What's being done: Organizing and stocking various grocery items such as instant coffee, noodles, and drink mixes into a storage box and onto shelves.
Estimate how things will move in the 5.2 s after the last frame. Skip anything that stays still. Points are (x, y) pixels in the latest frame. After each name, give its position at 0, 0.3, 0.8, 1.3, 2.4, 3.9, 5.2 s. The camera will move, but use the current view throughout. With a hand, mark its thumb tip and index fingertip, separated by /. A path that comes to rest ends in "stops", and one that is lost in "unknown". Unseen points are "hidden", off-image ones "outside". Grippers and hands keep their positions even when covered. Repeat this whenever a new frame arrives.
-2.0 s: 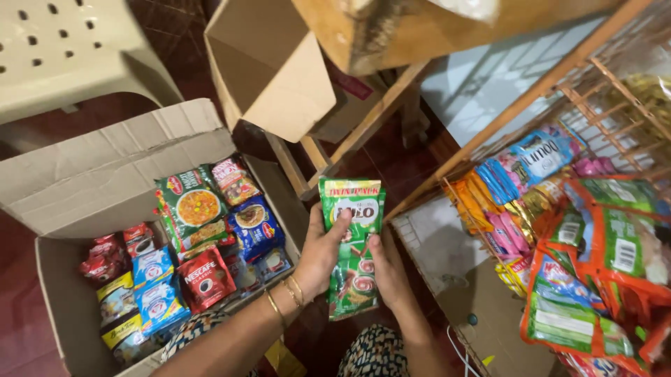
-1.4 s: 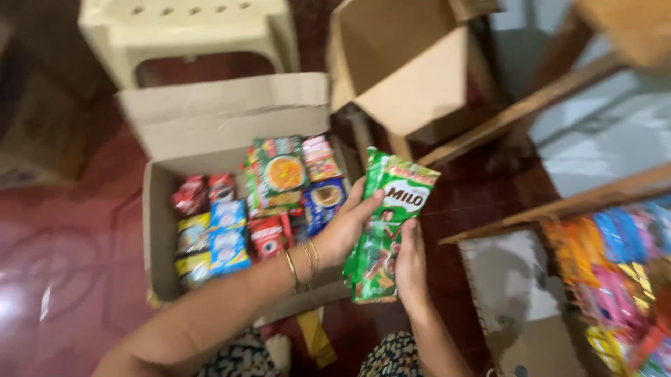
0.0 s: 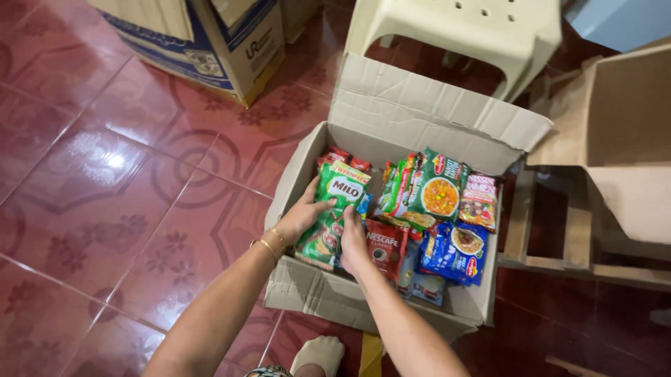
green Milo sachet bundle: (333, 215) (315, 208) (309, 206) (334, 216) hidden hidden hidden
left hand: (330, 200)/(320, 174) (315, 220)/(321, 186) (318, 236)/(329, 203) (314, 243)/(329, 211) (589, 309)/(606, 277) unknown
right hand: (350, 205)/(340, 202) (327, 209)/(337, 210) (340, 253)/(340, 220) (341, 271)/(329, 252) (609, 348)/(628, 317) unknown

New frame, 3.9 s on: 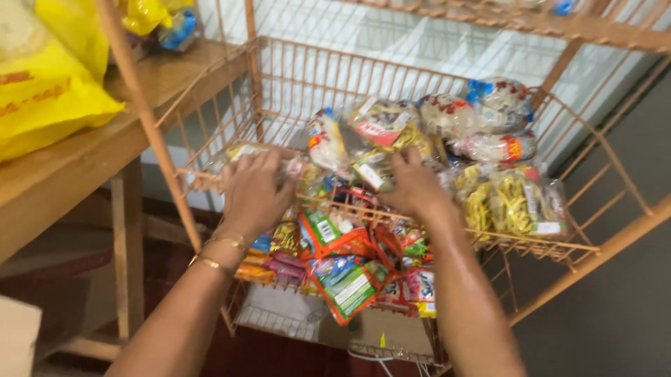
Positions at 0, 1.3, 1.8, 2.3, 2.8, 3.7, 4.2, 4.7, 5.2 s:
yellow Kopiko coffee sachet: hidden hidden hidden (366, 150) (352, 149) (155, 256) outside outside outside
left hand: (295, 177)/(287, 161) (369, 189)/(363, 169) (369, 186)/(365, 167) (322, 128)/(351, 136) (346, 174)/(331, 118) (165, 270)/(167, 228) (13, 323)/(59, 302) outside outside
right hand: (374, 202)/(390, 153) (387, 177)/(403, 171) (446, 138)/(449, 137) (395, 162)/(392, 152) (382, 148)/(377, 143) (230, 225)/(228, 217) (117, 285)/(115, 297) outside outside

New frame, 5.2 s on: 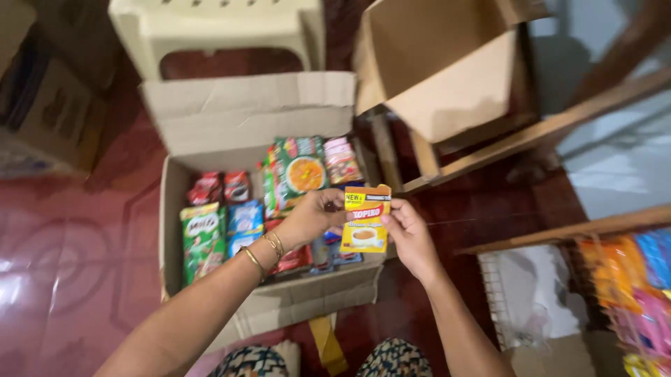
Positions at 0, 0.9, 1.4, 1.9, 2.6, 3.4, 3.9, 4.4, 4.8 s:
yellow Kopiko coffee sachet: (366, 219) (287, 236) (287, 242) (287, 278) hidden hidden hidden hidden hidden
left hand: (353, 215)/(355, 208) (285, 245)/(284, 234) (287, 251)/(285, 229) (329, 151)/(362, 148) outside outside outside outside outside
right hand: (385, 213)/(380, 204) (298, 245)/(299, 225) (299, 245)/(301, 227) (417, 177)/(385, 159) outside outside outside outside outside

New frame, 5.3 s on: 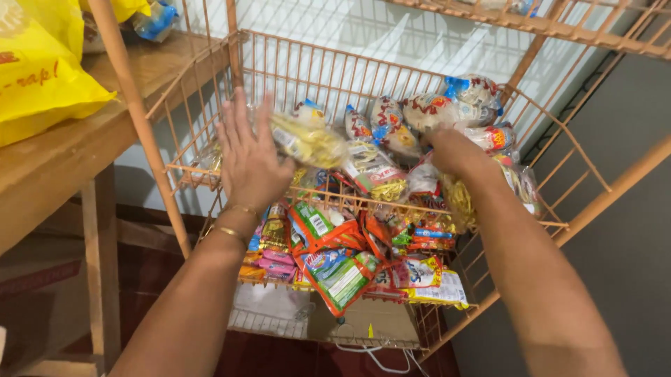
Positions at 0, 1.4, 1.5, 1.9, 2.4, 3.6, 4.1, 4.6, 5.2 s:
black Nissin Ramen packet: hidden (303, 144) (306, 136) (308, 135) (310, 144) (194, 347) (223, 308) (222, 268) outside
clear bag of yellow noodles: (306, 141) hidden hidden hidden hidden (225, 184) (225, 184) (225, 184) hidden
left hand: (293, 155)/(267, 102) (256, 123)/(275, 130) (259, 129)/(274, 134) (262, 132)/(275, 142) (305, 139)/(290, 119) (190, 342)/(182, 305) (196, 316)/(188, 282) (181, 266)/(194, 237) outside
right hand: (439, 155)/(427, 143) (345, 145)/(344, 148) (346, 133)/(348, 126) (360, 126)/(346, 119) (346, 126)/(349, 122) (197, 312)/(193, 280) (248, 242)/(260, 269) (264, 186)/(272, 219) (145, 355)/(145, 367)

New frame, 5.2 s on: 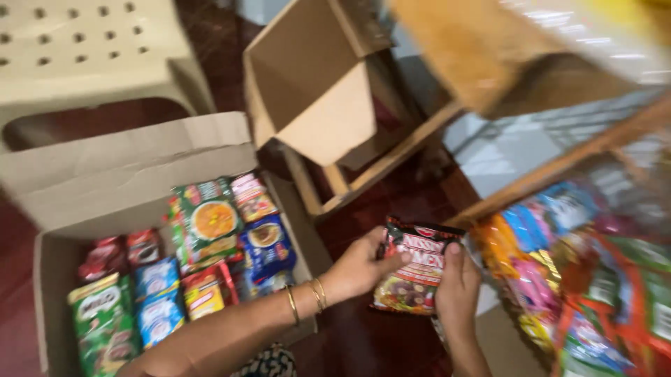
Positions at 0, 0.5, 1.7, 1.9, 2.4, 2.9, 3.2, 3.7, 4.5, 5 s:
black Nissin Ramen packet: (416, 268) (252, 221) (232, 195) (243, 188) (231, 186) (230, 199) (227, 198) (228, 203) (224, 192) (228, 194)
green pancit canton packet: (208, 215) (208, 215) (208, 215) (208, 215) (208, 215) (210, 212) (204, 213) (206, 216) (186, 212) (190, 224)
left hand: (409, 256)/(406, 247) (256, 237)/(231, 202) (238, 211)/(231, 183) (267, 202)/(258, 179) (257, 197)/(242, 166) (203, 211)/(189, 211) (193, 212)/(183, 205) (198, 214)/(187, 206) (231, 220)/(223, 198) (278, 217)/(269, 181)
right hand: (455, 246)/(436, 248) (281, 224)/(284, 207) (254, 212)/(259, 187) (285, 216)/(287, 198) (266, 230)/(275, 208) (252, 209)/(260, 189) (252, 206)/(259, 193) (253, 210)/(256, 199) (234, 222)/(233, 195) (298, 216)/(296, 187)

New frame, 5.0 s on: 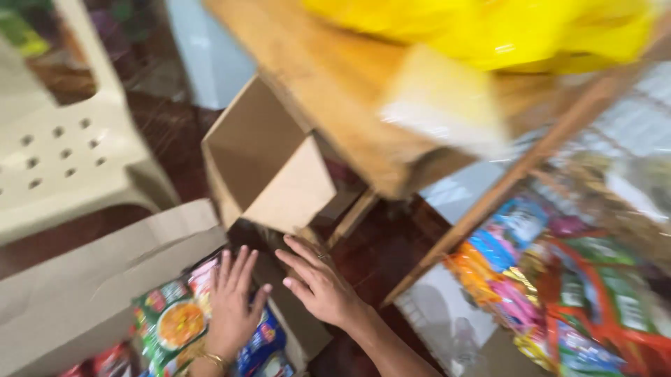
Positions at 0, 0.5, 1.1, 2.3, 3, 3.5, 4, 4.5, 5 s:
black Nissin Ramen packet: (210, 278) (262, 282) stops
clear bag of yellow noodles: hidden outside outside outside outside outside outside (625, 362) (502, 324)
left hand: (268, 286)/(251, 250) (495, 233)/(501, 180) (663, 205)/outside (664, 198)/outside (662, 197)/outside outside outside (654, 341)/(670, 335) (490, 284)/(514, 291)
right hand: (288, 281)/(280, 251) (493, 238)/(502, 195) outside outside outside outside unknown

